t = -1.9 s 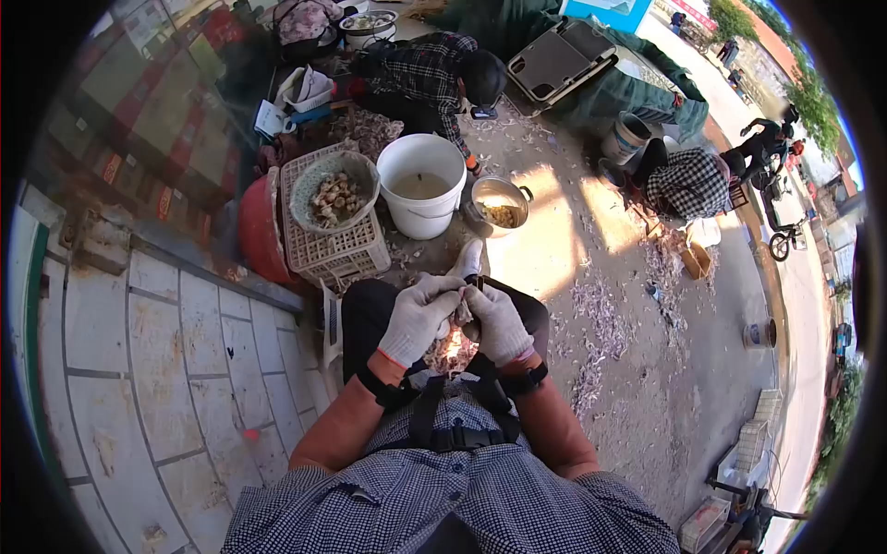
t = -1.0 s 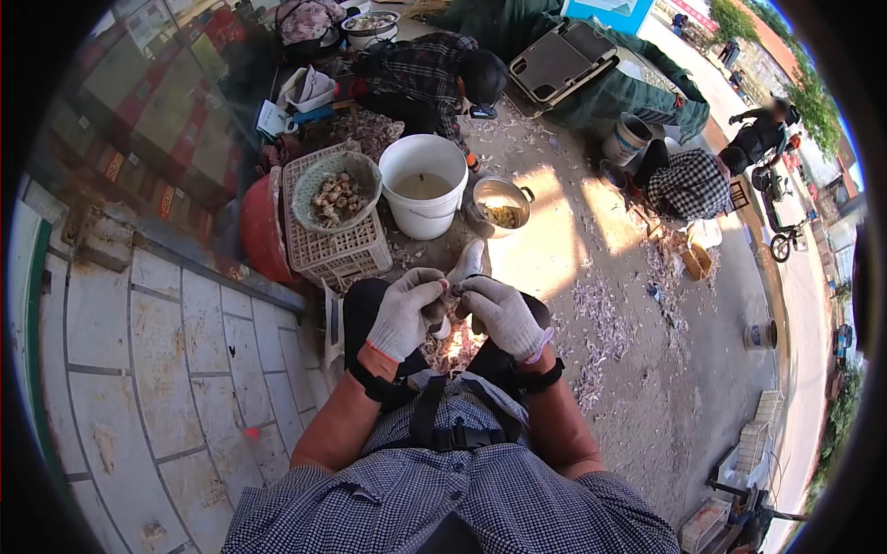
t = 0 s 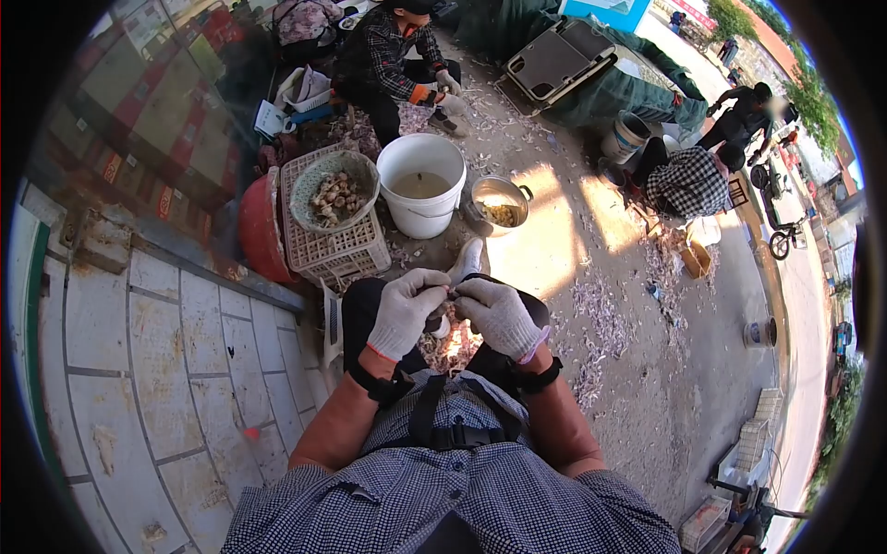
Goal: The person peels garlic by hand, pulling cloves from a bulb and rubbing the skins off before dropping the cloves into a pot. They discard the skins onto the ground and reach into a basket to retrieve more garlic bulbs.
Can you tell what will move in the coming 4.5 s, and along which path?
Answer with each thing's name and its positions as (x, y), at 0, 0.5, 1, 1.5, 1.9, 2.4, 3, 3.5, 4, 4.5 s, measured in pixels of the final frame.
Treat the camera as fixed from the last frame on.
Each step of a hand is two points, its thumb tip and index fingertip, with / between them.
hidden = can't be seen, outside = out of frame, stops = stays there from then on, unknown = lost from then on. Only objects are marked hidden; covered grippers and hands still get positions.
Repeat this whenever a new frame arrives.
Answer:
small dark paring knife: hidden hidden hidden (457, 295) (465, 286) (451, 303) (465, 274) hidden hidden hidden
left hand: (442, 290)/(448, 282) (442, 288)/(452, 283) (445, 291)/(454, 291) (427, 276)/(439, 280) (434, 281)/(445, 282) (430, 277)/(438, 275) (432, 277)/(440, 273) (438, 279)/(446, 276) (434, 281)/(441, 282) (444, 288)/(454, 283)
right hand: (460, 303)/(457, 293) (461, 302)/(458, 295) (459, 307)/(456, 300) (466, 302)/(457, 299) (473, 296)/(470, 290) (458, 314)/(457, 305) (470, 286)/(468, 274) (457, 300)/(455, 285) (457, 303)/(452, 286) (460, 302)/(460, 292)

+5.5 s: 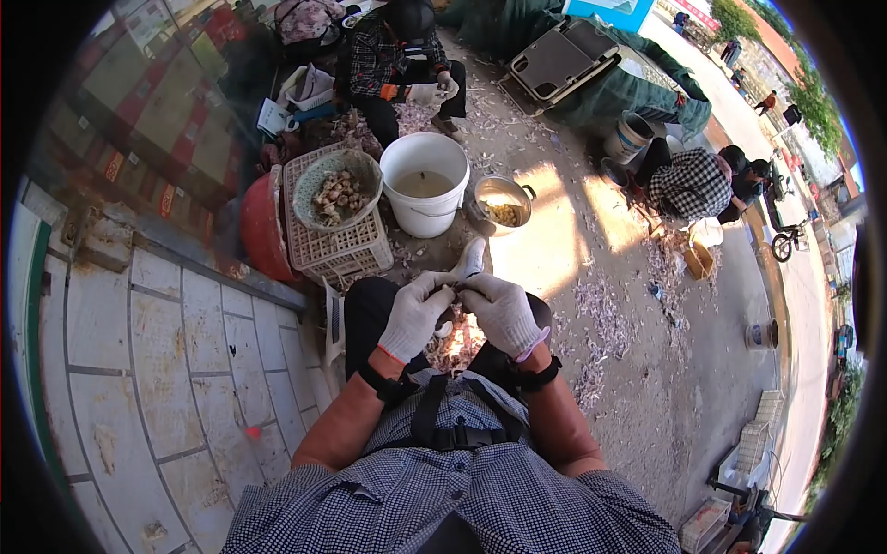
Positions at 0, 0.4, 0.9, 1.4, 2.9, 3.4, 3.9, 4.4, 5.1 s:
small dark paring knife: hidden (469, 281) (452, 293) hidden hidden (465, 289) (477, 280) (480, 283) (476, 293)
left hand: (450, 290)/(458, 281) (429, 275)/(442, 274) (426, 274)/(437, 272) (440, 282)/(448, 281) (443, 290)/(455, 284) (438, 281)/(441, 272) (453, 297)/(454, 282) (454, 295)/(454, 281) (452, 295)/(453, 299)
right hand: (467, 297)/(464, 288) (477, 296)/(474, 286) (457, 300)/(451, 299) (459, 303)/(455, 300) (460, 302)/(459, 293) (469, 305)/(469, 300) (460, 292)/(460, 292) (461, 292)/(458, 281) (468, 306)/(462, 307)

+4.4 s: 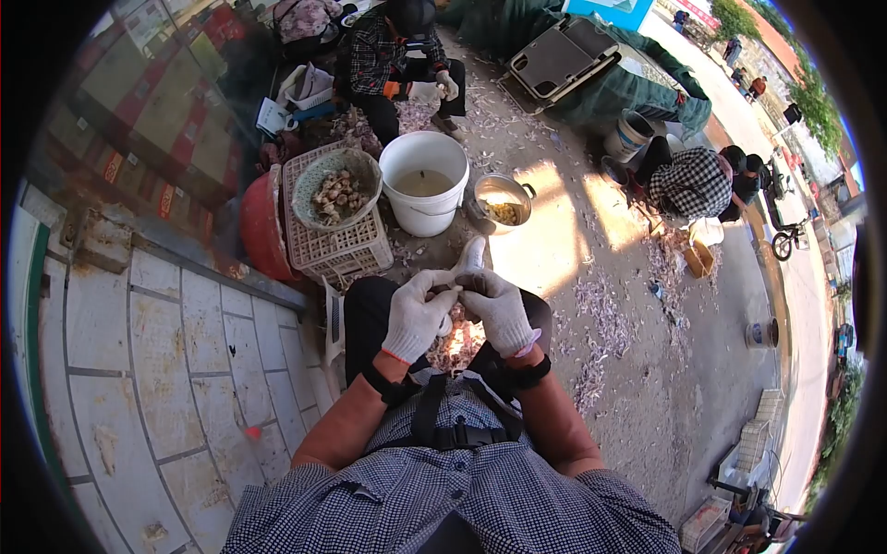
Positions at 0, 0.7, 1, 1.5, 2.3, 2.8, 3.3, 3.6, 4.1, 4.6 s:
garlic clove: (456, 287) (455, 298) (428, 287) (429, 288) (447, 281) (460, 278) (463, 289) (463, 289) (459, 286) (447, 284)
small dark paring knife: (480, 283) (476, 293) (474, 297) (472, 303) (464, 283) (486, 278) (482, 280) (483, 281) (474, 278) (459, 288)
left hand: (454, 294)/(453, 280) (451, 295)/(453, 298) (421, 279)/(434, 288) (407, 269)/(436, 275) (441, 282)/(448, 260) (448, 287)/(454, 271) (458, 298)/(461, 280) (461, 302)/(463, 282) (451, 293)/(457, 284) (430, 277)/(440, 274)
right hand: (461, 292)/(457, 280) (468, 306)/(462, 306) (480, 318)/(479, 316) (476, 299)/(472, 293) (446, 294)/(451, 283) (472, 278)/(460, 279) (475, 284)/(464, 290) (478, 282)/(465, 291) (463, 286)/(460, 297) (471, 297)/(454, 287)

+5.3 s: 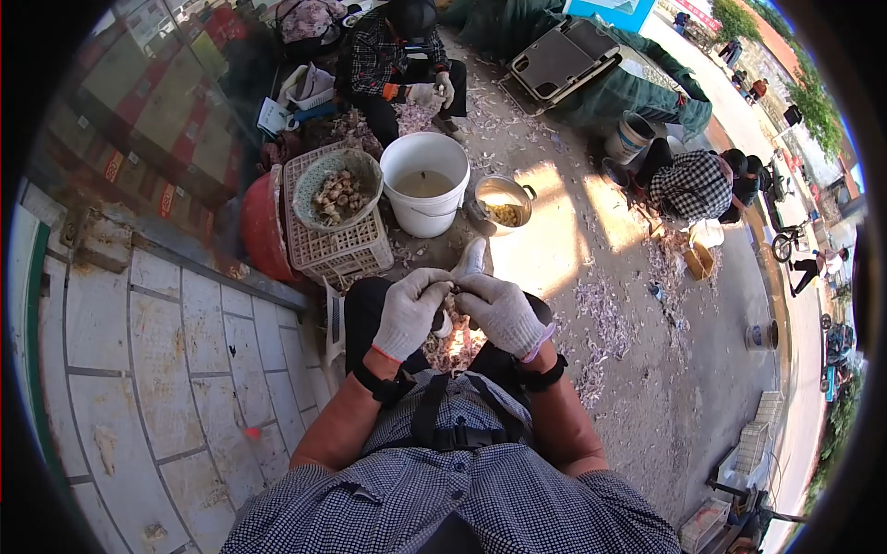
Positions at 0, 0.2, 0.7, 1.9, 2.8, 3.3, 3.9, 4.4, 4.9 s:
right hand: (461, 298)/(457, 290) (462, 300)/(459, 290) (460, 301)/(457, 287) (466, 300)/(467, 292) (465, 299)/(461, 290) (462, 304)/(460, 293) (464, 301)/(463, 290) (462, 302)/(462, 295) (484, 276)/(480, 271)

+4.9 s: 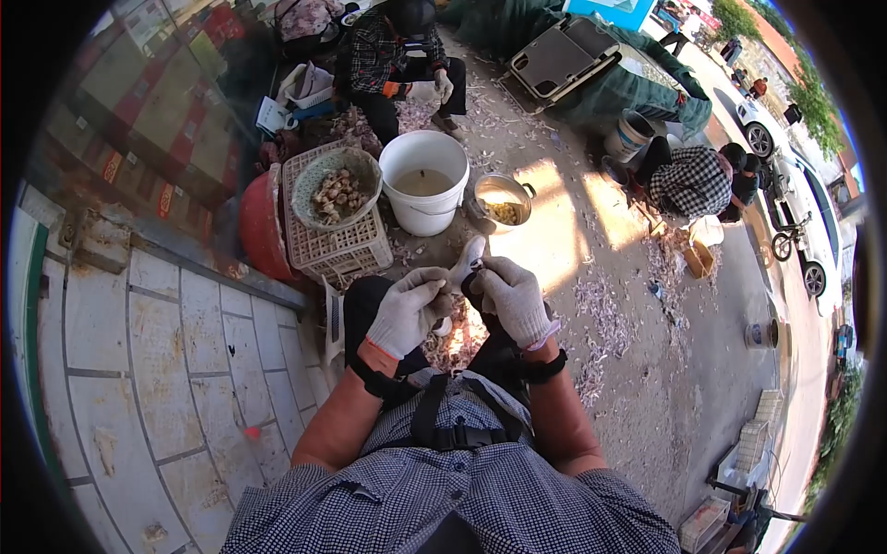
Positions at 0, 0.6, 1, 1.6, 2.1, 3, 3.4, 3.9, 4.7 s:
small dark paring knife: (475, 266) (475, 281) (472, 283) (480, 277) (475, 278) hidden hidden (498, 260) (496, 312)
left hand: (435, 282)/(443, 275) (440, 284)/(446, 280) (452, 300)/(454, 287) (435, 284)/(437, 278) (424, 273)/(434, 276) (459, 298)/(456, 280) (420, 276)/(423, 281) (432, 289)/(434, 285) (361, 250)/(364, 258)
right hand: (484, 275)/(480, 270) (460, 295)/(458, 289) (463, 294)/(466, 290) (487, 301)/(478, 304) (462, 292)/(461, 277) (454, 308)/(454, 298) (462, 297)/(463, 289) (500, 267)/(500, 252) (486, 311)/(480, 316)

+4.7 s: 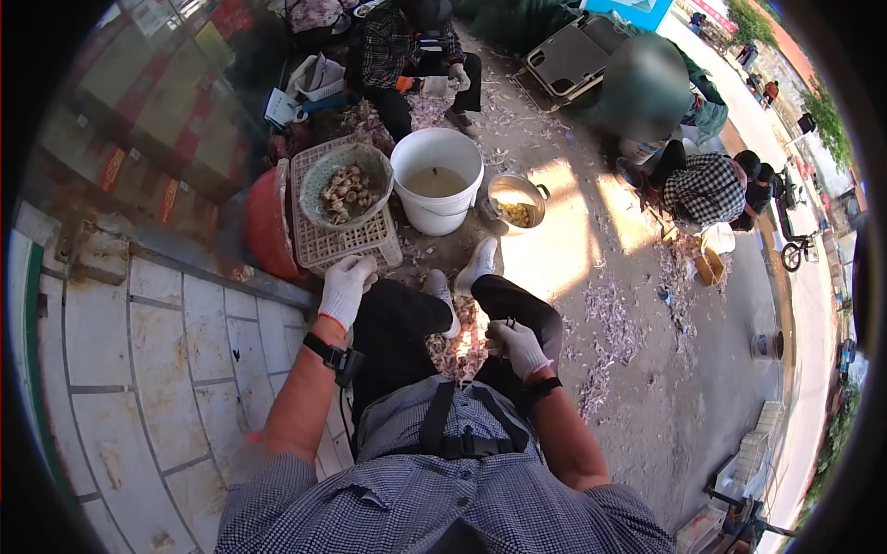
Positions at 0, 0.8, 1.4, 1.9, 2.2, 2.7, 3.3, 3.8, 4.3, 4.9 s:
small dark paring knife: (507, 324) (508, 340) (524, 329) (517, 328) (519, 331) (500, 300) (466, 276) (483, 293) (461, 294) (471, 302)
garlic bulb with stem: hidden hidden hidden hidden (350, 196) (392, 210) (435, 260) (456, 275) (443, 285) (453, 283)
left hand: (370, 258)/(374, 267) (324, 217)/(323, 215) (363, 198)/(362, 189) (368, 202)/(372, 198) (350, 185)/(351, 185) (388, 200)/(393, 199) (432, 266)/(433, 251) (457, 283)/(453, 263) (444, 291)/(440, 270) (436, 277)/(444, 268)
right hand: (497, 323)/(491, 327) (501, 341)/(494, 345) (514, 330)/(508, 335) (508, 330)/(502, 336) (509, 332)/(503, 338) (482, 308)/(481, 308) (472, 279)/(456, 272) (486, 311)/(478, 297) (470, 306)/(467, 295) (478, 311)/(471, 304)

